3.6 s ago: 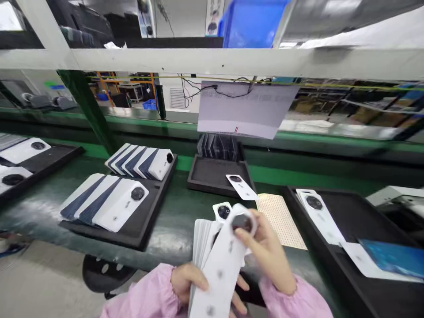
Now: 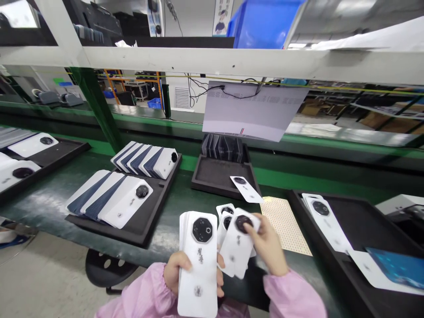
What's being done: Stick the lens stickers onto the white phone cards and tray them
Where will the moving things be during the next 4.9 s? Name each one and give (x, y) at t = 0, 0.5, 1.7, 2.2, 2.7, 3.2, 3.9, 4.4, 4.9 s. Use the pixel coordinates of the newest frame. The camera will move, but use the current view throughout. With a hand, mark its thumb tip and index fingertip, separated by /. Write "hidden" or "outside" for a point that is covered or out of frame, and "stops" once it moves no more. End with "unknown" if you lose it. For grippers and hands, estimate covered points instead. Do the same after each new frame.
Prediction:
fanned stack of white phone cards: (197, 263) (206, 269) hidden (211, 264) (204, 265) (197, 267) (201, 268) (203, 270) (204, 271)
white phone card with black lens: (199, 264) (211, 272) hidden (223, 267) (243, 231) (231, 241) hidden hidden hidden
white phone card with black lens: hidden hidden hidden hidden hidden (205, 249) (210, 250) (215, 252) (216, 255)
left hand: (191, 269)/(221, 252) (205, 291)/(234, 282) unknown
right hand: (248, 221)/(253, 215) (222, 236)/(223, 230) (238, 289)/(223, 282) (232, 241)/(235, 219) (250, 209)/(248, 207) (232, 216)/(232, 210) (232, 240)/(225, 243) (229, 264)/(220, 255) (237, 248)/(228, 244)

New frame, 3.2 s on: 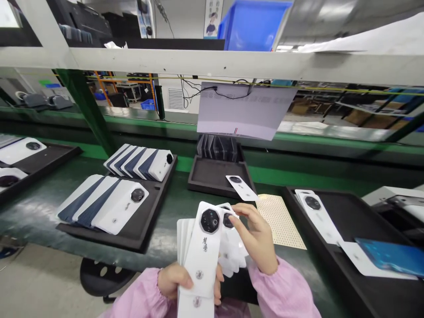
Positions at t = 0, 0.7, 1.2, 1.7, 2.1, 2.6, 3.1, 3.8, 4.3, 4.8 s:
fanned stack of white phone cards: (196, 269) (200, 270) (203, 272) (204, 273) (202, 272) (204, 271) stops
white phone card with black lens: (203, 250) (209, 251) (213, 253) (214, 256) (213, 255) (217, 256) (217, 258) (216, 257) (216, 254) (217, 253)
left hand: (191, 288)/(224, 276) (194, 291)/(228, 286) (195, 295)/(234, 297) (196, 296)/(235, 293) (195, 295)/(234, 290) (202, 304)/(235, 294) (204, 306)/(233, 294) (198, 295)/(235, 291) (200, 292)/(236, 286) (200, 290)/(236, 286)
right hand: (229, 216)/(228, 209) (229, 240)/(223, 243) (227, 264)/(218, 256) (235, 247)/(225, 244) (238, 224)/(236, 203) (229, 220)/(229, 216) (227, 218)/(232, 218) (236, 220)/(240, 211) (231, 216)/(233, 209) (233, 215)/(234, 209)

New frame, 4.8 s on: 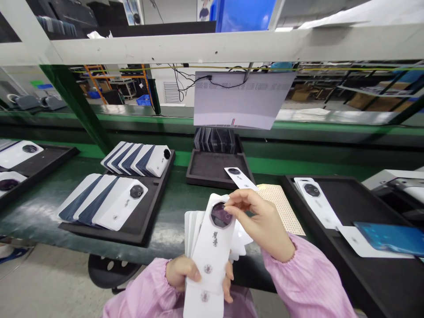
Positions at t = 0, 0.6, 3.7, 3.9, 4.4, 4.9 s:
fanned stack of white phone cards: (203, 263) (204, 265) hidden (210, 262) (191, 257) (199, 261)
white phone card with black lens: (213, 244) (214, 246) (231, 224) (231, 224) hidden hidden
white phone card with black lens: hidden hidden hidden (217, 264) (224, 232) (224, 219)
white phone card with black lens: hidden hidden hidden hidden (193, 258) (205, 266)
right hand: (228, 207)/(230, 201) (219, 217)/(223, 191) (220, 256)/(222, 227) (224, 237)/(227, 212) (229, 212)/(232, 205) (225, 232)/(226, 225)

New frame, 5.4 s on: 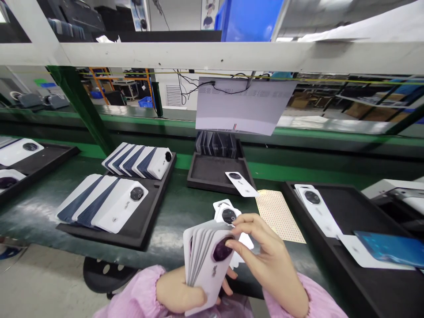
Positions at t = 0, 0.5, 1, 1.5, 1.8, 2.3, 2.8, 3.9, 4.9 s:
fanned stack of white phone cards: (207, 265) (204, 260) (210, 264) (211, 262) (207, 261) (188, 256) (205, 259) (217, 263) (214, 263)
white phone card with black lens: (213, 270) (210, 262) (216, 267) (217, 266) (216, 263) (223, 238) (229, 236) (229, 236) hidden
white phone card with black lens: hidden hidden hidden hidden hidden (191, 256) (210, 263) (224, 267) (219, 264)
left hand: (214, 303)/(232, 280) (202, 301)/(233, 286) (212, 308)/(233, 286) (211, 305)/(233, 279) (211, 300)/(239, 272) (186, 285)/(211, 257) (209, 297)/(228, 269) (224, 302)/(241, 272) (210, 301)/(243, 280)
right hand: (231, 238)/(233, 237) (229, 258)/(219, 259) (235, 287)/(222, 278) (232, 283)/(219, 272) (222, 235)/(227, 206) (227, 216)/(234, 208) (220, 227)/(222, 223) (242, 233)/(244, 231) (244, 281)/(231, 273)

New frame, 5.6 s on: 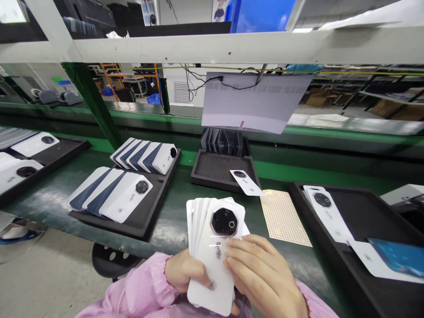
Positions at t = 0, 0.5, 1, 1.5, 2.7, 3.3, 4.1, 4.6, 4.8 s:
fanned stack of white phone cards: (212, 254) (213, 256) (213, 255) (201, 258) (209, 256) (213, 254) (213, 256) (196, 248) (199, 250)
white phone card with black lens: (217, 256) (218, 257) (218, 256) (277, 220) (231, 224) hidden hidden hidden hidden
white phone card with black lens: hidden hidden hidden (203, 260) (214, 259) (217, 255) (219, 256) (229, 231) (230, 233)
left hand: (206, 289)/(238, 261) (205, 289)/(238, 253) (207, 290)/(241, 253) (197, 287)/(228, 269) (207, 288)/(232, 274) (210, 288)/(234, 264) (216, 288)/(241, 272) (197, 271)/(217, 256) (202, 277)/(224, 260)
right hand: (235, 268)/(226, 262) (233, 265)/(225, 262) (231, 259)/(225, 251) (284, 214)/(291, 208) (230, 229)/(231, 234) (231, 269)/(222, 261) (226, 233)/(234, 208) (236, 214)/(244, 207) (234, 214)/(238, 206)

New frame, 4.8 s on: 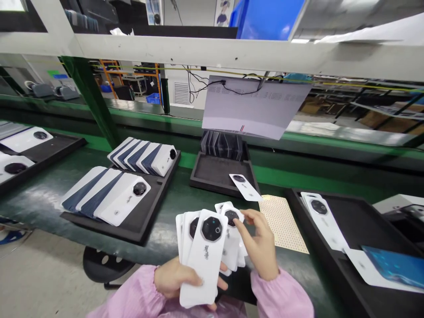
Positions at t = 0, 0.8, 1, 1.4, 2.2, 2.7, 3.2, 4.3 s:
fanned stack of white phone cards: (199, 257) (208, 263) (210, 263) (213, 266) (209, 267) (200, 264) (211, 269) (214, 266)
white phone card with black lens: (205, 255) (215, 262) (217, 261) (220, 265) (223, 269) (230, 237) (233, 225) hidden
left hand: (202, 285)/(224, 267) (210, 294)/(233, 276) (215, 303)/(238, 282) (215, 307)/(237, 283) (218, 310)/(245, 285) (204, 282)/(227, 283) (212, 307)/(234, 291) (211, 310)/(247, 290)
right hand: (235, 219)/(239, 211) (234, 246)/(229, 251) (234, 279)/(226, 273) (237, 287)/(227, 278) (241, 235)/(244, 216) (234, 214)/(238, 207) (233, 236)/(234, 231) (239, 297)/(224, 278)

